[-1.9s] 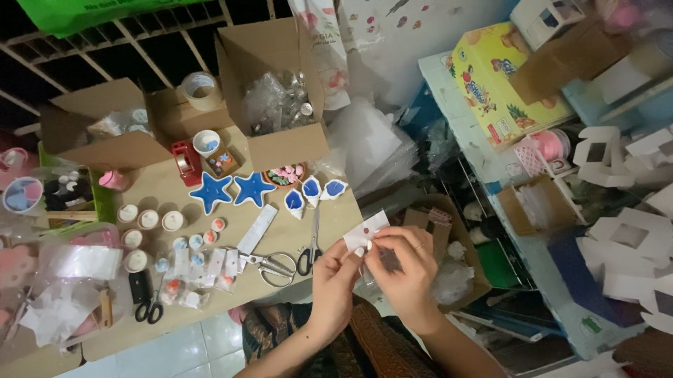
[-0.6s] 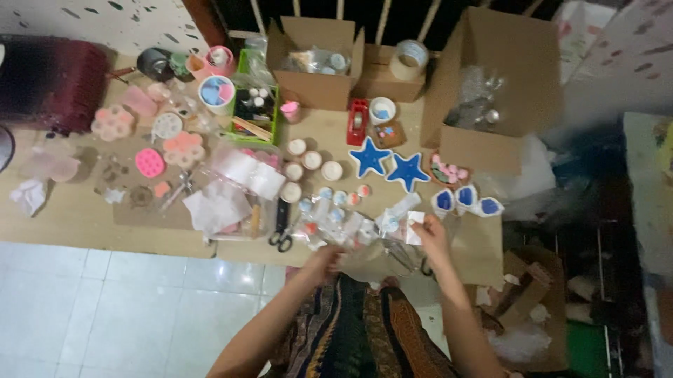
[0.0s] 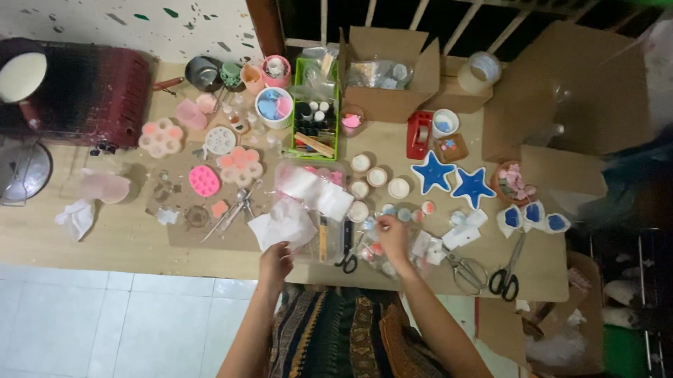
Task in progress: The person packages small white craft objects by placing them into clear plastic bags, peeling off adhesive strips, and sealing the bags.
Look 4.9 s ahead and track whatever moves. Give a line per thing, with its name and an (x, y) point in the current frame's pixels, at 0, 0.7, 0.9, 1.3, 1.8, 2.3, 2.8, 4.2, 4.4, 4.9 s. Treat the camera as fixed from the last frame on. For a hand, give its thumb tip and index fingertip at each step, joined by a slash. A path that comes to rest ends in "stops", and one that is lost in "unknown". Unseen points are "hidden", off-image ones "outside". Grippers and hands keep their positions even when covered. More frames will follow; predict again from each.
long packet of white paper labels: (463, 230) (472, 229) (480, 231) (411, 259) (379, 251) (368, 241) (410, 237) (408, 302) (414, 310) (415, 306)
small round white candle with orange top: (417, 216) (417, 216) (417, 216) (417, 216) (417, 216) (433, 209) (390, 252) (406, 282) (413, 290) (416, 287)
left hand: (282, 246)/(287, 244) (283, 247)/(288, 246) (302, 248)/(306, 246) (384, 252)/(386, 217) (351, 251)/(354, 252) (347, 245)/(347, 241) (371, 249)/(385, 234) (349, 230)/(354, 212) (347, 213)/(344, 197) (340, 212)/(339, 206)
right hand: (377, 224)/(376, 220) (459, 238)/(482, 252) (475, 243)/(482, 246) (433, 269)/(425, 260) (417, 238)/(421, 224) (425, 222)/(435, 204) (384, 263)/(397, 244) (410, 283)/(403, 272) (417, 289)/(410, 280) (421, 285)/(411, 279)

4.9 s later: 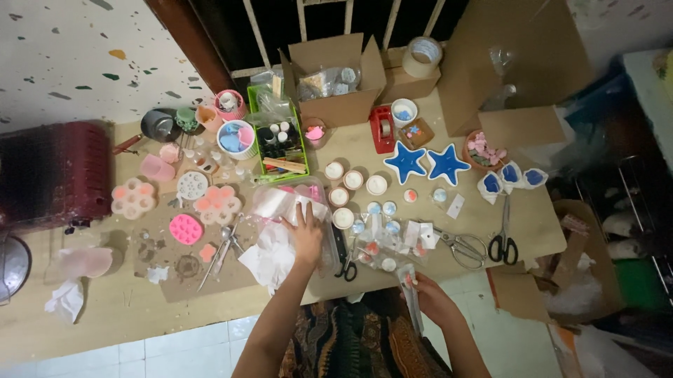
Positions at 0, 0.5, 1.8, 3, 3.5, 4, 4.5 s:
long packet of white paper labels: (410, 298) (404, 294) (373, 274) (408, 270) (403, 279) (406, 292) (382, 261)
small round white candle with orange top: (408, 280) (400, 276) (377, 266) (412, 263) hidden hidden hidden
clear self-seal bag with white header: hidden hidden (364, 196) (330, 206) (326, 203) (345, 221) (335, 218)
left hand: (318, 227)/(315, 222) (326, 238)/(329, 229) (377, 241)/(363, 218) (372, 239)/(366, 227) (375, 249)/(364, 228) (375, 257)/(374, 239) (374, 254)/(369, 247)
right hand: (411, 277)/(402, 273) (404, 275)/(395, 267) (385, 266)/(369, 232) (417, 267)/(411, 241) (393, 274)/(394, 238) (385, 275)/(386, 247) (396, 270)/(387, 242)

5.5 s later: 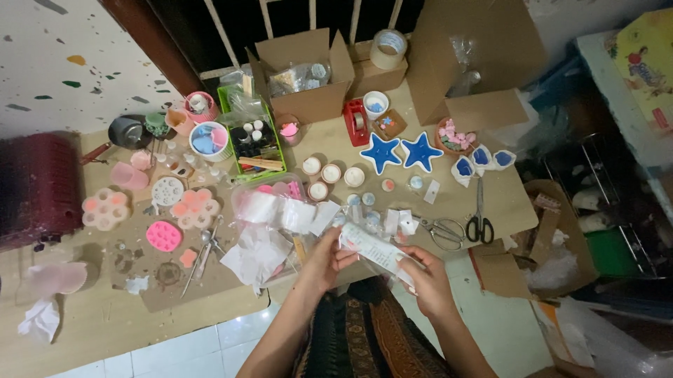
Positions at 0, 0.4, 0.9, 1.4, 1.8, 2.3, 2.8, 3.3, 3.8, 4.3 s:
long packet of white paper labels: (376, 251) (380, 250) (380, 251) (381, 250) (386, 252) (389, 254) (414, 235) (400, 227) (391, 232) (383, 241)
clear self-seal bag with white header: (343, 231) (341, 227) (352, 234) (361, 241) (365, 245) (370, 249) (386, 232) (381, 229) (373, 232) (362, 233)
left hand: (337, 229)/(347, 230) (344, 233)/(350, 227) (365, 242)/(366, 238) (369, 266)/(369, 262) (358, 252)/(365, 250) (362, 256)/(372, 258) (322, 224)/(349, 225) (362, 239)/(376, 236) (358, 235)/(362, 232) (342, 236)/(347, 232)
right hand: (400, 261)/(394, 255) (405, 261)/(398, 257) (402, 261)/(395, 250) (403, 259)/(399, 258) (407, 260)/(405, 263) (417, 264)/(419, 247) (444, 248)/(443, 234) (427, 232)/(422, 226) (420, 240)/(419, 218) (409, 248)/(407, 230)

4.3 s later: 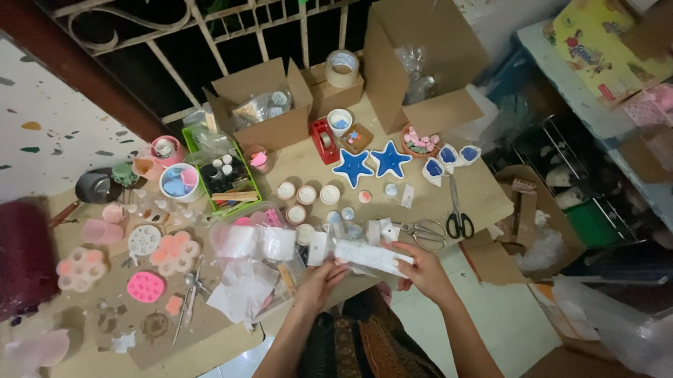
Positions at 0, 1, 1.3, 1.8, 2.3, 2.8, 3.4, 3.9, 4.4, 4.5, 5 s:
long packet of white paper labels: (373, 258) (412, 186) stops
small round white candle with orange top: hidden (373, 258) (402, 245) (457, 223) (565, 202) (621, 202) (613, 206) (613, 198) (631, 197) (632, 196) (628, 206)
clear self-seal bag with white header: (349, 256) (370, 257) (401, 250) (460, 221) (561, 201) (623, 195) (616, 209) (613, 196) (633, 192) (633, 196) (629, 204)
left hand: (331, 262)/(335, 256) (356, 264)/(366, 262) (388, 252)/(390, 240) (434, 216)/(439, 209) (553, 192)/(552, 193) (568, 176)/(574, 179) (568, 182)/(581, 193) (607, 202)/(602, 186) (616, 188)/(610, 192) (614, 186)/(611, 194) (634, 184)/(629, 172)
right hand: (396, 264)/(392, 246) (393, 261)/(385, 254) (418, 240)/(413, 235) (519, 229)/(508, 220) (572, 211)/(562, 202) (639, 187)/(636, 185) (624, 190)/(621, 188) (638, 184)/(627, 182) (655, 188)/(642, 189) (657, 186)/(645, 186) (643, 194)/(632, 193)

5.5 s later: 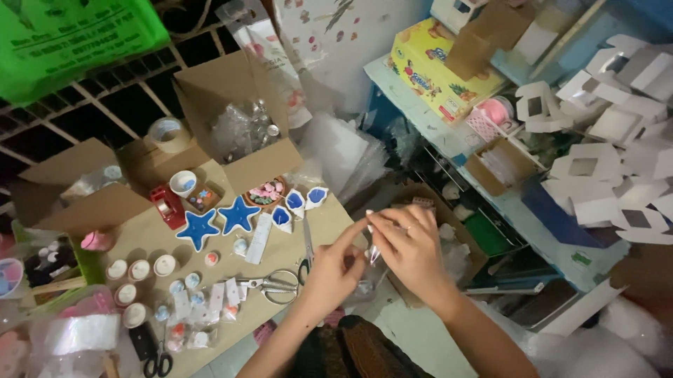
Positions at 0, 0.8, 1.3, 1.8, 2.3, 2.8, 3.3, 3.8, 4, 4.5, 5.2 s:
small round white candle with orange top: hidden hidden hidden hidden hidden (294, 249) (288, 250) (284, 255) (285, 260) (277, 263) (297, 236)
clear self-seal bag with white header: (369, 266) (374, 252) (354, 231) (339, 229) (317, 251) (290, 249) (282, 245) (281, 248) (281, 251) (274, 255) (293, 222)
left hand: (361, 259)/(367, 219) (354, 254)/(354, 226) (329, 225)/(330, 226) (329, 224)/(332, 224) (305, 244)/(326, 246) (283, 283)/(306, 237) (291, 266)/(298, 233) (290, 276)/(294, 235) (284, 283)/(294, 242) (273, 288)/(293, 242) (297, 238)/(308, 225)
right hand: (374, 229)/(374, 213) (398, 211)/(398, 204) (454, 204)/(455, 205) (344, 223)/(344, 215) (338, 245)/(333, 241) (325, 274)/(319, 268) (300, 287)/(295, 279) (296, 253)/(293, 245) (293, 262)/(293, 255) (296, 314)/(282, 307) (289, 222)/(291, 215)

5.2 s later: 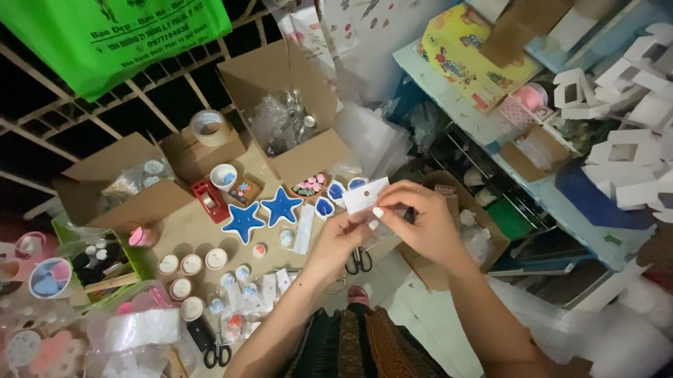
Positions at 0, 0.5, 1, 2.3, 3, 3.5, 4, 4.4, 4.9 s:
small round white candle with orange top: (376, 227) (369, 236) (366, 239) hidden (286, 270) stops
clear self-seal bag with white header: (372, 213) (372, 221) (371, 222) (351, 268) (290, 266) stops
left hand: (370, 230)/(378, 216) (347, 222)/(362, 218) (343, 226)/(368, 222) (360, 235)/(372, 240) (269, 265)/(277, 273) (217, 349)/(227, 357) outside outside (220, 337)/(220, 335)
right hand: (380, 212)/(380, 206) (372, 220)/(378, 213) (373, 224)/(379, 220) (367, 255)/(359, 245) (304, 255)/(304, 253) (298, 251)/(300, 248) (233, 296)/(232, 295) (258, 275)/(256, 270) (317, 233)/(320, 223)

